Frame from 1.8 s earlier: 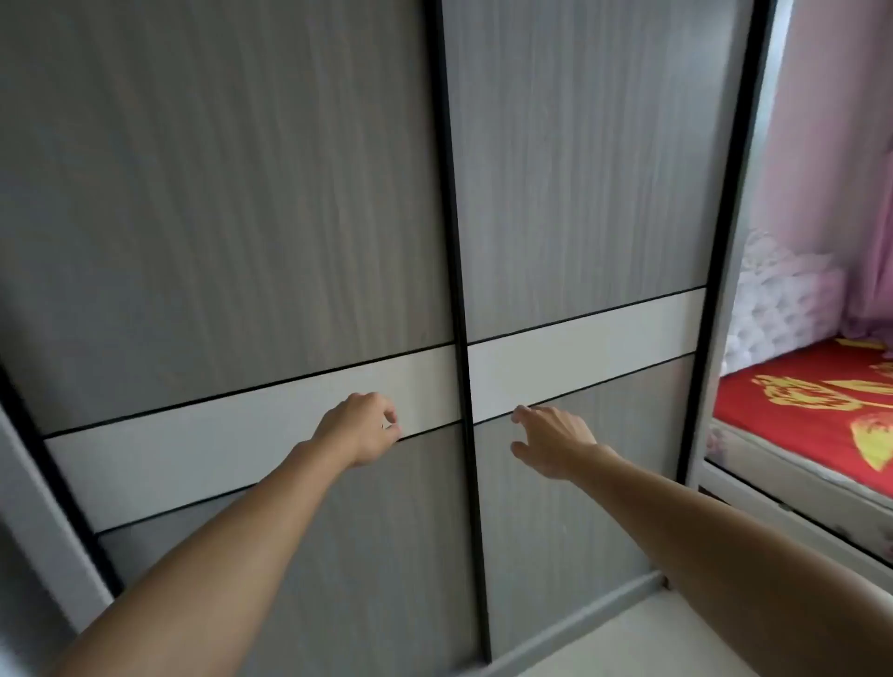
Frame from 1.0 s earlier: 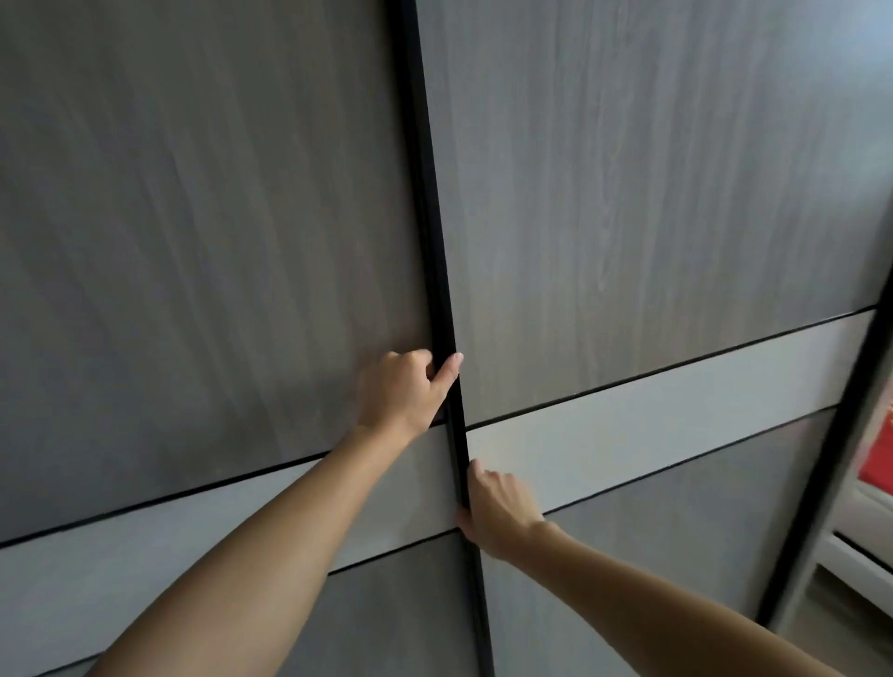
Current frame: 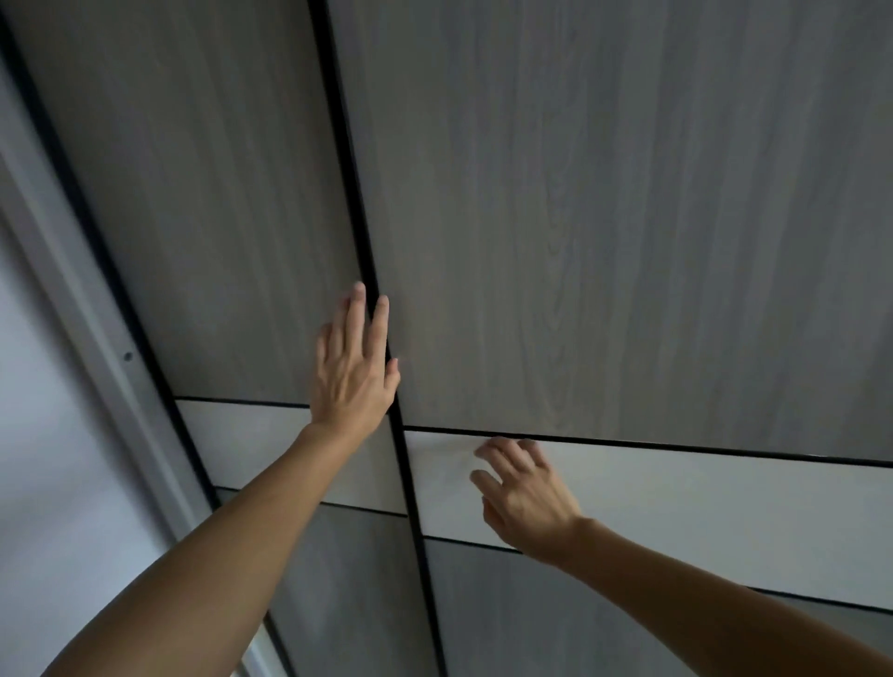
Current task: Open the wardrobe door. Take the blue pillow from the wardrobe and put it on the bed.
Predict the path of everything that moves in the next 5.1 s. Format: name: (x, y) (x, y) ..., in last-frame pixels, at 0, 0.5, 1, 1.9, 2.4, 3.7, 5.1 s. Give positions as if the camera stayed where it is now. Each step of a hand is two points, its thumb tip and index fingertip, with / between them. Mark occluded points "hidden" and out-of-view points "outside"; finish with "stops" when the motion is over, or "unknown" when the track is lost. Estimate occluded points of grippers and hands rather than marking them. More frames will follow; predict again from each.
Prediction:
gray sliding wardrobe door with white stripe: (656, 363) (516, 345) (448, 334) (466, 377) (466, 377) hidden hidden
blue pillow: hidden hidden hidden hidden (779, 643) (779, 643) outside
left hand: (391, 359)/(372, 301) (257, 360)/(252, 327) (157, 369)/(155, 355) (221, 472)/(217, 464) (631, 649)/(622, 642) (739, 594)/(731, 597) (807, 641)/(794, 573)
right hand: (494, 501)/(487, 483) (379, 475)/(363, 452) (325, 456)/(296, 421) (389, 537)/(384, 523) outside (801, 576)/(804, 547) outside

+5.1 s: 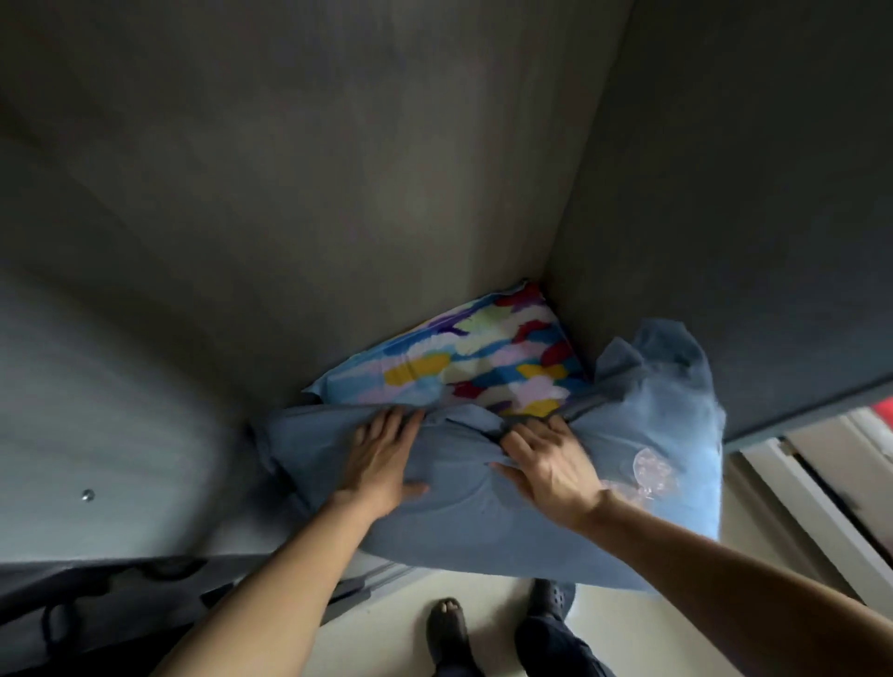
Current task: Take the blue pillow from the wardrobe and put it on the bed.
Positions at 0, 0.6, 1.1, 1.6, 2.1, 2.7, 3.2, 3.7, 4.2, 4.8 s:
blue pillow: (502, 489) (746, 666) outside outside outside outside outside outside outside outside
left hand: (428, 486)/(418, 408) (727, 642)/(691, 595) outside outside outside outside outside outside outside outside
right hand: (495, 456)/(514, 454) outside outside outside outside outside outside outside outside outside

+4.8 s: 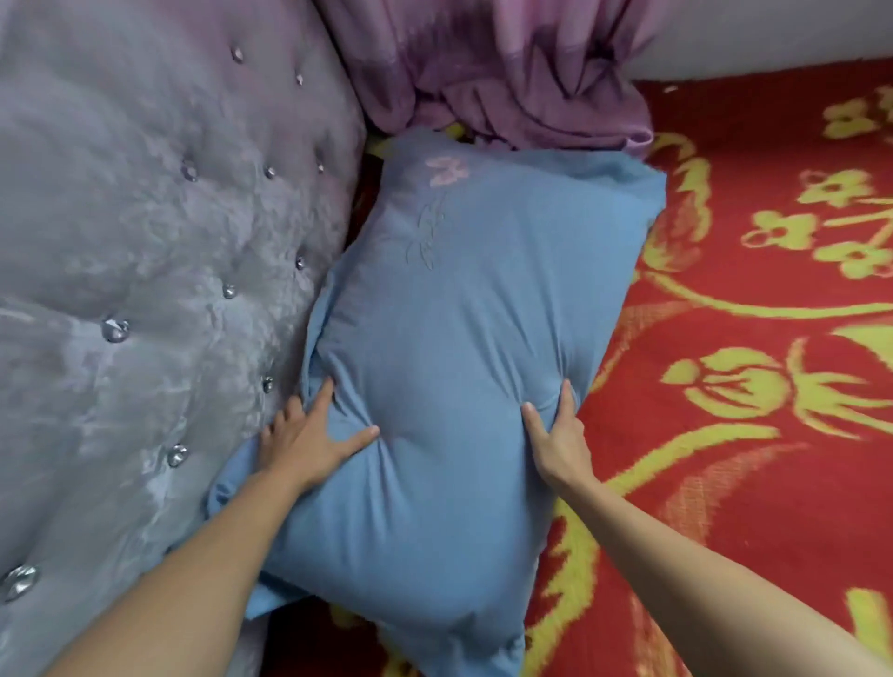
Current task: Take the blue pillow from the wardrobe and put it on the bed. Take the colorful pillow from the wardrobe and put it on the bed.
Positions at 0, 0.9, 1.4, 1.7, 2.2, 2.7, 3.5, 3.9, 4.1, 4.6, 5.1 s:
blue pillow: (453, 384) (457, 301) stops
left hand: (376, 429)/(323, 375) (350, 307)/(344, 301) (414, 339)/(395, 313) (429, 424)/(406, 383) outside outside unknown
right hand: (526, 405)/(565, 383) (527, 242)/(544, 209) (498, 305)/(517, 272) (516, 398)/(532, 358) (456, 651)/(463, 636) outside unknown

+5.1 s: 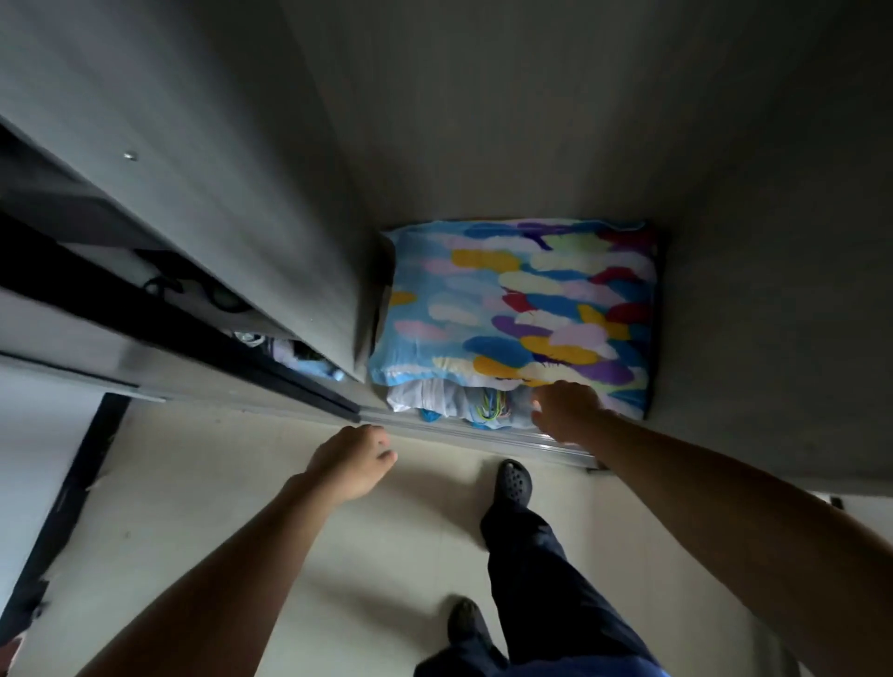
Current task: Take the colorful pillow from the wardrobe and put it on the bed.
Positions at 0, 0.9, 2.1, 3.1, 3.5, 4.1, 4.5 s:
colorful feather-pattern pillow: (516, 307) (506, 297) (450, 376) outside outside outside outside
left hand: (393, 450)/(382, 452) (441, 392)/(442, 390) (392, 381)/(401, 355) outside outside outside outside
right hand: (531, 410)/(532, 397) (535, 375)/(534, 337) (508, 384)/(522, 381) outside outside outside outside

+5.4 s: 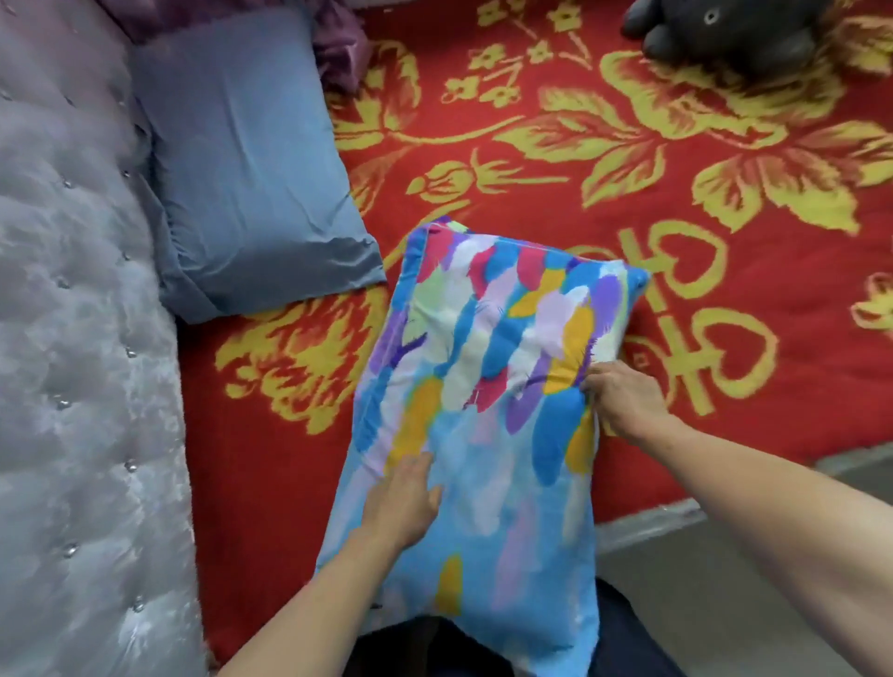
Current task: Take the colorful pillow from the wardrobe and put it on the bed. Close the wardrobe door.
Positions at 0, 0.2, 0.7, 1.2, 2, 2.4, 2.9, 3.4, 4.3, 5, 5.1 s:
colorful feather-pattern pillow: (481, 426) (486, 421) (482, 426) (405, 461) (309, 437) (301, 440) outside stops
left hand: (439, 485)/(430, 453) (411, 462)/(405, 441) (426, 415)/(393, 378) (333, 453)/(296, 425) (252, 500)/(212, 473) (242, 526)/(239, 514) (300, 607)/(289, 588) outside outside unknown
right hand: (594, 393)/(583, 394) (585, 434)/(587, 427) (539, 415)/(589, 403) (464, 412)/(503, 379) (361, 429)/(357, 398) (365, 440)/(368, 419) (389, 478)/(394, 466) (433, 669)/(417, 647) outside unknown

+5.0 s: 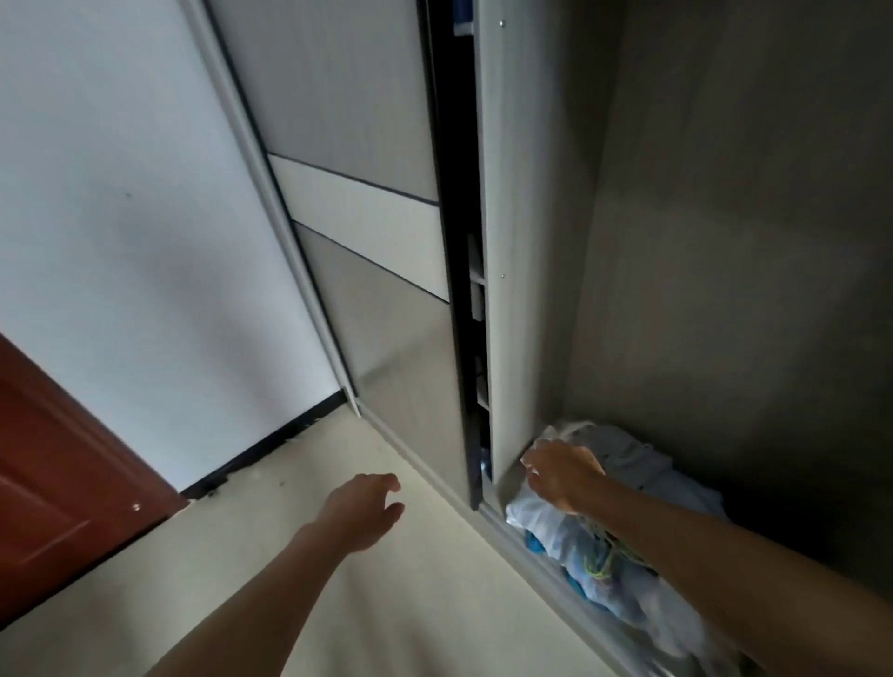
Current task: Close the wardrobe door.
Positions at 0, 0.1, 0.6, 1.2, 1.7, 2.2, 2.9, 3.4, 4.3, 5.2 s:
gray sliding wardrobe door with white stripe: (363, 209) (363, 209) (363, 209) (393, 159) (387, 159) (402, 152) (448, 155) (539, 170) (717, 195) (766, 207)
left hand: (402, 500)/(399, 480) (381, 457)/(379, 442) (311, 280)/(316, 272) (352, 209)/(351, 181) (347, 215)/(357, 194) (362, 210)/(371, 192) (404, 220)/(416, 209) (477, 249)/(503, 244) (599, 301)/(640, 278) (653, 317)/(686, 315)
right hand: (529, 469)/(528, 459) (500, 433)/(502, 427) (391, 248)/(385, 225) (394, 218)/(383, 186) (396, 201)/(407, 175) (422, 204)/(442, 188) (494, 224)/(526, 205) (628, 261)/(705, 252) outside outside

